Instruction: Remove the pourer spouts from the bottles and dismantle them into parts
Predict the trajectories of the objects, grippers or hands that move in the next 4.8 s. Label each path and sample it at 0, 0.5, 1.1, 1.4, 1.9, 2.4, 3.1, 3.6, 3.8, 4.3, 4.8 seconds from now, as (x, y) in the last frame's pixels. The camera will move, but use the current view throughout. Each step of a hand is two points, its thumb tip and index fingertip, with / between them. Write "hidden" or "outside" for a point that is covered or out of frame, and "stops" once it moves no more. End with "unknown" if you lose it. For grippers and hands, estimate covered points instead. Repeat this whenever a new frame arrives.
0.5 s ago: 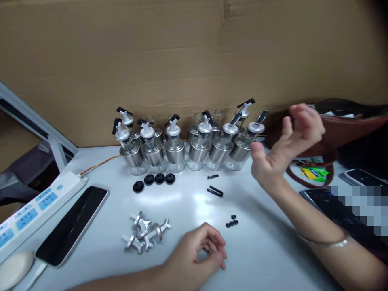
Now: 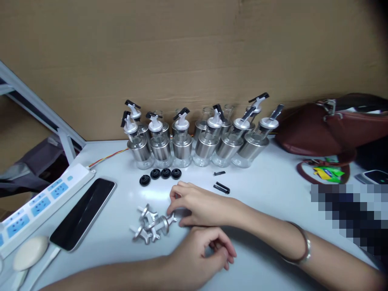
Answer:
silver pourer spout body: (168, 222) (190, 203) (214, 213) (217, 219) (211, 216) (212, 215) (212, 215) (212, 216) (216, 216) (216, 217) (209, 212)
small black spout cap: (242, 213) (242, 213) (242, 213) (242, 213) (242, 213) (244, 213) (220, 202) (221, 203) (225, 205) (225, 206) (217, 201)
left hand: (228, 252)/(232, 257) (233, 241)/(225, 237) (208, 207)/(218, 218) (210, 208)/(224, 231) (207, 207)/(222, 239) (208, 205)/(223, 238) (206, 206)/(223, 235) (205, 207)/(224, 234) (206, 208)/(231, 230) (206, 209)/(228, 234) (198, 202)/(220, 238)
right hand: (180, 225)/(168, 217) (194, 204)/(186, 204) (212, 206)/(202, 200) (215, 207)/(215, 206) (240, 206)/(239, 209) (242, 214)/(237, 217) (219, 197)/(222, 203) (224, 201)/(205, 194) (226, 204)/(206, 208) (223, 203)/(211, 211) (221, 199)/(216, 203)

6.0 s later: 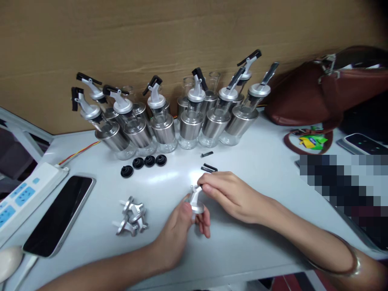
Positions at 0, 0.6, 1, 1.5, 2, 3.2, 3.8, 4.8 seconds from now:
silver pourer spout body: (196, 200) (196, 204) (210, 207) (215, 177) (216, 174) (203, 189) (202, 191) (201, 194)
black rubber stopper: (150, 161) (150, 161) (150, 161) (150, 161) (148, 159) (193, 190) (195, 191) (197, 194)
left hand: (186, 198)/(207, 221) (190, 206)/(207, 219) (204, 199)/(208, 234) (140, 154)/(142, 155) (142, 157)/(142, 159) (178, 195)/(185, 194) (181, 196)/(189, 197) (188, 201)/(194, 200)
right hand: (202, 184)/(203, 196) (204, 187)/(216, 205) (199, 203)/(216, 213) (221, 168)/(222, 185) (224, 166)/(223, 182) (204, 185)/(207, 196) (202, 193)/(209, 202) (199, 195)/(206, 206)

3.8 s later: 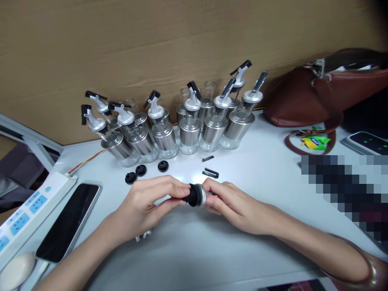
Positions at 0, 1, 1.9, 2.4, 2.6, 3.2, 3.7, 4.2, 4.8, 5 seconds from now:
silver pourer spout body: (202, 195) (202, 198) (197, 192) (195, 189) (196, 193) (196, 207) (195, 185) (193, 192) (196, 195) (193, 195)
black rubber stopper: (193, 195) (195, 198) (196, 195) (196, 193) (196, 197) (197, 211) (195, 194) (196, 203) (198, 207) (196, 207)
left hand: (182, 200)/(188, 201) (188, 205)/(193, 204) (192, 191)/(190, 185) (197, 200)/(191, 185) (198, 206)/(190, 192) (191, 223)/(189, 209) (192, 203)/(194, 185) (199, 208)/(192, 194) (202, 214)/(197, 197) (200, 216)/(195, 197)
right hand: (202, 197)/(210, 206) (200, 199)/(206, 210) (205, 192)/(197, 191) (200, 202)/(193, 185) (202, 207)/(194, 191) (207, 224)/(207, 214) (197, 203)/(202, 190) (204, 185)/(203, 185) (211, 172)/(211, 173) (212, 170)/(212, 174)

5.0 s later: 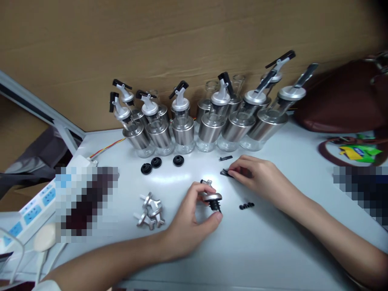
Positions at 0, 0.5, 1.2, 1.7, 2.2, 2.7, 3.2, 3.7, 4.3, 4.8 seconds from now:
silver pourer spout body: (211, 193) (204, 199) (211, 199) (212, 200) (211, 201) (214, 203) (214, 203) (215, 208) (216, 209) (220, 182)
black rubber stopper: (215, 205) (200, 209) (211, 210) hidden hidden hidden (211, 214) hidden hidden (216, 194)
black spout lever: (227, 171) (229, 171) (212, 180) (210, 184) (212, 187) (214, 187) (212, 191) (216, 195) (218, 194) (226, 168)
left hand: (217, 215)/(213, 195) (203, 217)/(206, 203) (220, 214)/(209, 182) (223, 216)/(210, 182) (222, 216)/(209, 182) (227, 221)/(210, 184) (228, 222)/(212, 186) (228, 227)/(213, 192) (231, 231)/(220, 187) (218, 214)/(206, 180)
right hand: (230, 170)/(230, 174) (232, 169)/(223, 164) (226, 184)/(224, 186) (221, 195)/(222, 198) (222, 199)/(224, 203) (221, 198)/(226, 200) (221, 206)/(226, 202) (222, 204)/(213, 199) (215, 207)/(216, 205) (227, 176)/(221, 163)

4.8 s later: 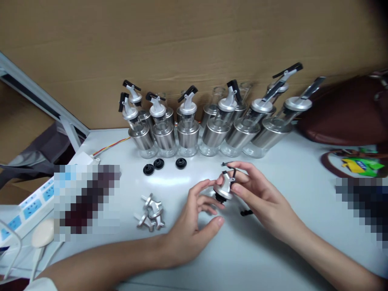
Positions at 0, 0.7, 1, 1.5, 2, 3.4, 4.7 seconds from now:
silver pourer spout body: (224, 187) (271, 194) (277, 204) (267, 202) (262, 202) (252, 187) (294, 179)
black rubber stopper: (220, 198) hidden hidden hidden (274, 217) (258, 195) (294, 188)
black spout lever: (232, 173) (260, 179) (269, 191) (257, 190) (248, 190) (247, 175) hidden
silver pourer spout body: (157, 216) (157, 216) (157, 216) (157, 216) (157, 216) (157, 216) (175, 200)
left hand: (220, 219)/(210, 184) (220, 213)/(214, 192) (224, 220)/(222, 201) (227, 230)/(236, 223) (228, 239)/(240, 233) (162, 200)/(166, 182) (184, 195)/(181, 190)
right hand: (232, 182)/(226, 168) (262, 171)/(250, 175) (270, 167)/(255, 192) (251, 182)/(248, 189) (245, 181)/(236, 180) (255, 178)/(242, 169) (311, 187)/(286, 170)

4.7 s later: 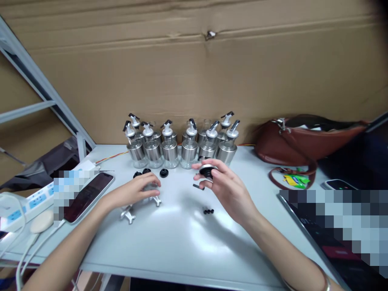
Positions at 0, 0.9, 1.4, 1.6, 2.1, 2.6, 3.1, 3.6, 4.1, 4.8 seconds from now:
silver pourer spout body: (207, 168) (204, 109) (218, 65) outside (188, 139) (187, 145) (183, 151) (181, 154) (181, 156) (179, 163)
black rubber stopper: (207, 173) (204, 113) (219, 69) outside (192, 145) (188, 150) (182, 156) (180, 160) (180, 162) (178, 169)
black spout lever: hidden hidden hidden outside (215, 61) (197, 111) (185, 142) (185, 146) (186, 149) (180, 154)
glass and steel bottle: (204, 136) (204, 135) (207, 107) (211, 68) (179, 194) (178, 196) (181, 198) (180, 200) stops
left hand: (160, 191)/(159, 190) (196, 269)/(207, 260) unknown
right hand: (210, 170)/(206, 165) (206, 125)/(201, 116) (214, 90)/(209, 77) (229, 27)/outside (178, 162)/(184, 139) (178, 162)/(184, 142) (180, 168)/(180, 149) (171, 182)/(179, 153) (170, 188)/(178, 155) (170, 186)/(175, 167)

